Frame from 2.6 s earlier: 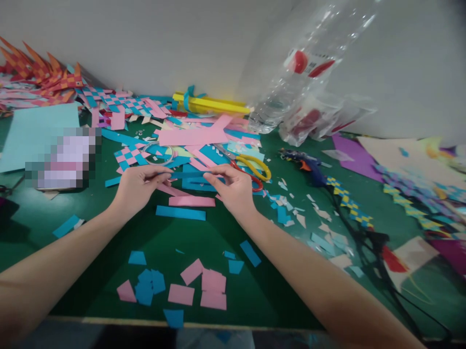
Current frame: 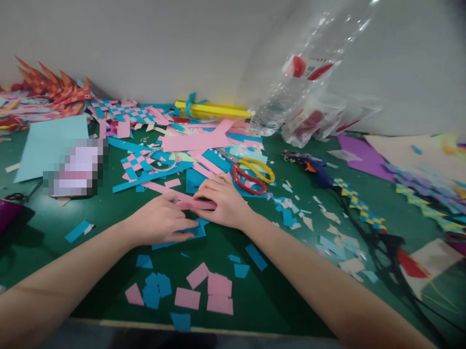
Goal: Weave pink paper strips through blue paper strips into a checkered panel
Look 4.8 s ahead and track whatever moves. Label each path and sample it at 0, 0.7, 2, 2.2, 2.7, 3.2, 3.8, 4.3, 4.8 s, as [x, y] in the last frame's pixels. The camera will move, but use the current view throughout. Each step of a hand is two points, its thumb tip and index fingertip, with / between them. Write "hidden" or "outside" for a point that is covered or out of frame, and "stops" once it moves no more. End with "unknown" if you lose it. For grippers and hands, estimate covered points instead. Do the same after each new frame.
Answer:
folded pink paper strip: [195, 205] [190, 203] [190, 178] [186, 190] [188, 193] [189, 194] [185, 192] [182, 194] [183, 220]
left hand: [195, 232]/[188, 229] [191, 206]/[188, 193] [176, 186]/[171, 161] [183, 192]/[183, 177] [186, 198]/[185, 199] [185, 197]/[188, 194] [169, 182]/[178, 182] [182, 195]/[184, 193] [185, 200]/[175, 212]
right hand: [192, 208]/[194, 202] [192, 208]/[191, 202] [209, 180]/[209, 176] [197, 194]/[198, 192] [193, 198]/[194, 195] [195, 195]/[192, 196] [196, 193]/[196, 195] [204, 189]/[200, 187] [206, 188]/[202, 187]

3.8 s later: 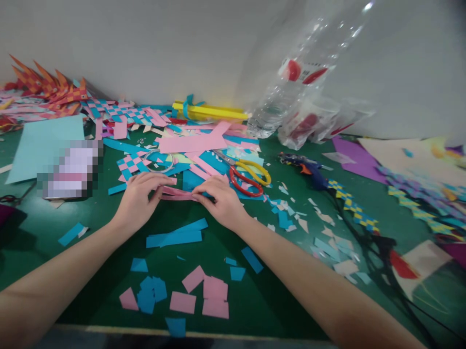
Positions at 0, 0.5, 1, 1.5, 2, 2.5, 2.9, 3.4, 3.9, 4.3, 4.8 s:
folded pink paper strip: [181, 195] [178, 197] [179, 223] stops
folded blue paper strip: hidden [207, 194] [207, 194] [191, 196] [191, 194] [172, 206] stops
folded pink paper strip: [201, 174] [201, 174] [201, 174] [201, 174] [201, 174] [201, 174] [203, 179] [195, 182] [192, 197] [176, 196] [167, 174]
left hand: [165, 185]/[175, 185] [178, 198]/[180, 196] [181, 202]/[172, 214] [183, 204]/[185, 194] [167, 190]/[171, 188] [174, 195]/[177, 198] [183, 207]/[182, 217] [179, 203]/[183, 209] [177, 196]/[178, 197] [178, 198]/[179, 196] [162, 178]/[167, 178]
right hand: [193, 195]/[192, 197] [201, 191]/[197, 190] [203, 190]/[199, 189] [193, 199]/[188, 201] [194, 194]/[191, 195] [206, 183]/[207, 176] [205, 183]/[207, 179] [206, 182]/[203, 185] [192, 199]/[190, 197] [195, 193]/[194, 195] [185, 228]/[186, 220]

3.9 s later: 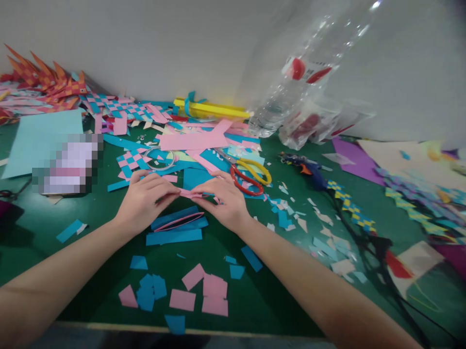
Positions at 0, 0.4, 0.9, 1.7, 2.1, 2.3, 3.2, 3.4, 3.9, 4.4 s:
folded pink paper strip: [179, 222] [179, 222] [181, 222] [202, 173] [200, 175] [201, 171] [206, 176] [209, 176] [206, 174] [205, 174]
folded pink paper strip: [197, 195] [179, 194] [170, 171] [163, 165] [166, 171] [170, 171] [169, 172] [167, 169] [155, 166] [152, 165]
left hand: [177, 193]/[178, 195] [178, 196]/[179, 193] [163, 175]/[168, 175] [155, 169]/[158, 159] [157, 171]/[161, 170] [158, 172]/[162, 171] [162, 173]/[164, 174] [160, 170]/[162, 168] [164, 171]/[161, 167] [152, 159]/[156, 159]
right hand: [193, 197]/[191, 195] [196, 191]/[195, 193] [185, 226]/[186, 218] [215, 176]/[213, 175] [217, 176]/[211, 173] [218, 176]/[213, 174] [215, 180]/[209, 178] [218, 179]/[213, 177] [219, 176]/[217, 175] [221, 176]/[219, 175]

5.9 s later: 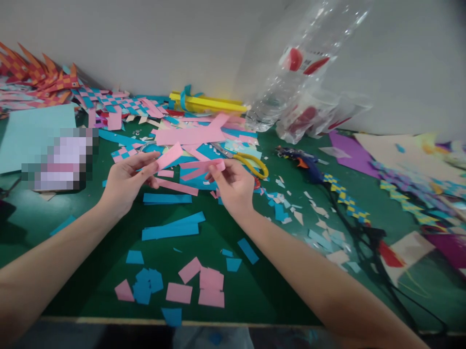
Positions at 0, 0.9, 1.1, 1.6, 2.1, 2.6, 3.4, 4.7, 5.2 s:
folded pink paper strip: [202, 168] [201, 168] [203, 168] [221, 145] [217, 151] stops
folded blue paper strip: [167, 198] [167, 198] [167, 198] [167, 198] [171, 194] [198, 172] [188, 162] [184, 166] [182, 168]
folded pink paper strip: [164, 160] [173, 166] [171, 164] [160, 157] [158, 153] [157, 154] [160, 156] [163, 162] [164, 164]
left hand: [160, 165]/[160, 156] [165, 169]/[159, 159] [162, 167]/[156, 160] [148, 158]/[148, 152] [146, 155]/[147, 159] [146, 156]/[146, 156] [149, 159]/[150, 159] [156, 165]/[157, 164] [155, 166]/[156, 166]
right hand: [211, 166]/[211, 168] [213, 167]/[213, 155] [213, 167]/[213, 155] [208, 168]/[206, 155] [184, 200]/[185, 199] [200, 177]/[199, 177] [208, 170]/[200, 165] [205, 176]/[201, 174] [207, 178]/[199, 175]

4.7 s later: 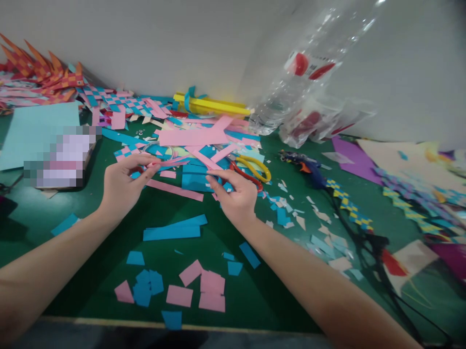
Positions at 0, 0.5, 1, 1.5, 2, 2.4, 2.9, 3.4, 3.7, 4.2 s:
folded blue paper strip: [188, 167] [186, 169] [184, 173] [186, 196] [180, 194] [176, 190] [175, 190] [171, 192] [173, 179] hidden
folded pink paper strip: [167, 163] [167, 165] [165, 172] [172, 182] [178, 176] [191, 178] [189, 183] [195, 186] [196, 182] [196, 193]
left hand: [159, 165]/[161, 164] [159, 166]/[159, 166] [164, 172]/[165, 173] [181, 187]/[184, 187] [176, 173]/[183, 177] [181, 185]/[179, 189] [182, 185]/[179, 190] [180, 187]/[178, 192] [176, 178]/[175, 185] unknown
right hand: [208, 177]/[204, 176] [211, 180]/[202, 177] [207, 185]/[197, 182] [190, 200]/[195, 177] [198, 185]/[193, 188] [203, 180]/[200, 184] [201, 185]/[197, 192] [193, 190]/[192, 196] [199, 186]/[197, 194] [195, 191]/[196, 199]

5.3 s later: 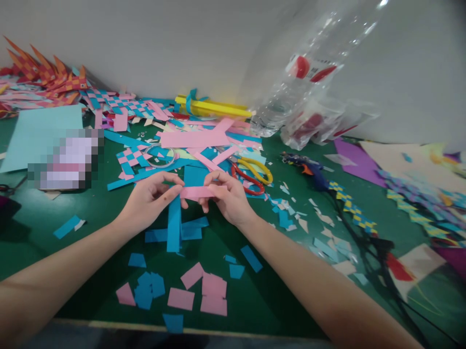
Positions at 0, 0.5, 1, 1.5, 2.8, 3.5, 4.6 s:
folded blue paper strip: [174, 222] [180, 217] [178, 212] [175, 212] [175, 218] [182, 226] [185, 219]
folded pink paper strip: [199, 192] [202, 190] [204, 189] [205, 187] [206, 183] [221, 205] [229, 210]
left hand: [184, 187]/[182, 187] [178, 184]/[180, 182] [182, 185]/[182, 179] [180, 184]/[181, 181] [185, 187]/[185, 183] [191, 199]/[194, 193] [197, 208]/[196, 191]
right hand: [205, 188]/[205, 188] [194, 188]/[201, 187] [197, 186]/[204, 185] [199, 184]/[206, 183] [200, 198]/[194, 184] [195, 193]/[194, 214] [199, 192]/[197, 202]

